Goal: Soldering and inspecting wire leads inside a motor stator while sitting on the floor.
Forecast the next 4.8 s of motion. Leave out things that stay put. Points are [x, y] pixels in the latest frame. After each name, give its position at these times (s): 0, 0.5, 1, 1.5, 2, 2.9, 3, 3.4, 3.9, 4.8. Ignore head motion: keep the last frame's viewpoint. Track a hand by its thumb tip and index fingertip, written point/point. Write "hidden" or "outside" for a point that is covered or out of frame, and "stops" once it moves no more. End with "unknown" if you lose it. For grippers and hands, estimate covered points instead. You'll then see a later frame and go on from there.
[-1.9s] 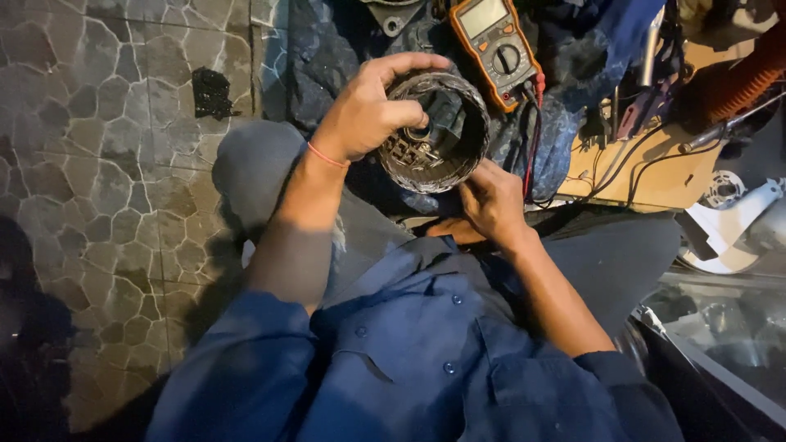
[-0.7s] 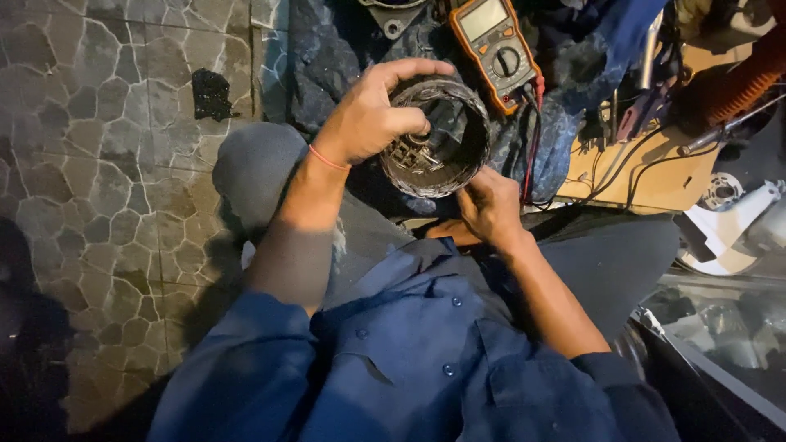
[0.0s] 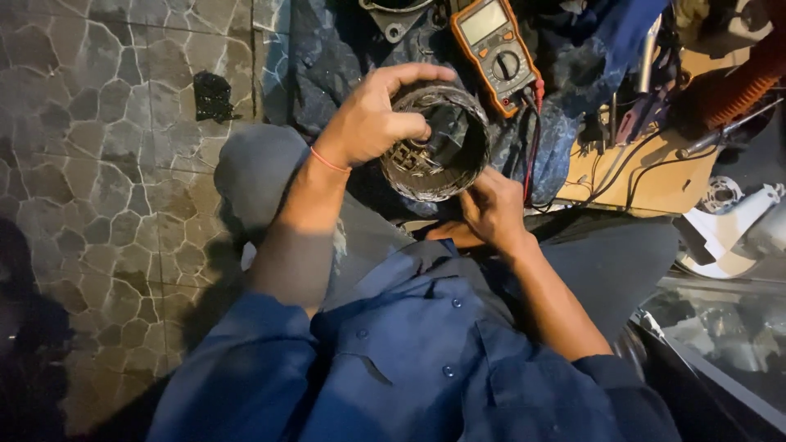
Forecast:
ring-shaped metal motor stator: [436, 141] [437, 139] [436, 138] [435, 138] [435, 137] [434, 140] [434, 142] [448, 139] [482, 114] [483, 124]
left hand: [418, 128]/[450, 80] [419, 126]/[449, 76] [417, 123]/[447, 77] [416, 124]/[447, 77] [416, 124]/[448, 76] [425, 142]/[465, 88] [424, 148]/[465, 85] [422, 43]/[430, 24] [430, 156]/[432, 133] [444, 148]/[443, 133]
right hand: [463, 191]/[459, 182] [467, 189]/[458, 174] [463, 190]/[458, 176] [466, 184]/[460, 177] [464, 185]/[461, 179] [487, 156]/[488, 101] [459, 165]/[478, 96] [489, 165]/[480, 111] [476, 158]/[475, 149] [475, 157]/[453, 158]

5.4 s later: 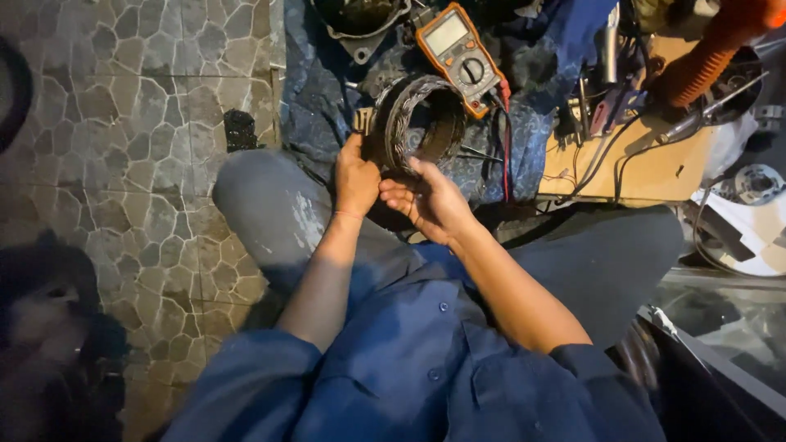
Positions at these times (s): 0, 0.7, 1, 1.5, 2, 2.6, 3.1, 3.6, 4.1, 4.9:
ring-shaped metal motor stator: [418, 125] [416, 129] [416, 123] [413, 107] [406, 108] [418, 121] [417, 123] [419, 128] [415, 130] [405, 129]
orange soldering gun: [726, 31] [726, 31] [726, 31] [726, 31] [726, 31] [726, 31] [726, 31] [720, 15] [741, 21] [594, 148]
left hand: [365, 161]/[377, 139] [374, 143]/[377, 127] [376, 130]/[380, 120] [394, 140]/[394, 126] [398, 140]/[401, 134] [404, 140]/[405, 133] [407, 142]/[410, 137] [402, 145]/[413, 139] [398, 146]/[408, 141] [388, 130]/[393, 132]
right hand: [415, 156]/[392, 176] [400, 199]/[424, 165] [385, 170]/[405, 166] [397, 145]/[387, 132] [374, 163]/[382, 132] [429, 135]/[445, 143] [450, 142]/[450, 145] [639, 72]/[719, 42] [699, 49]/[731, 5] [591, 154]/[578, 165]

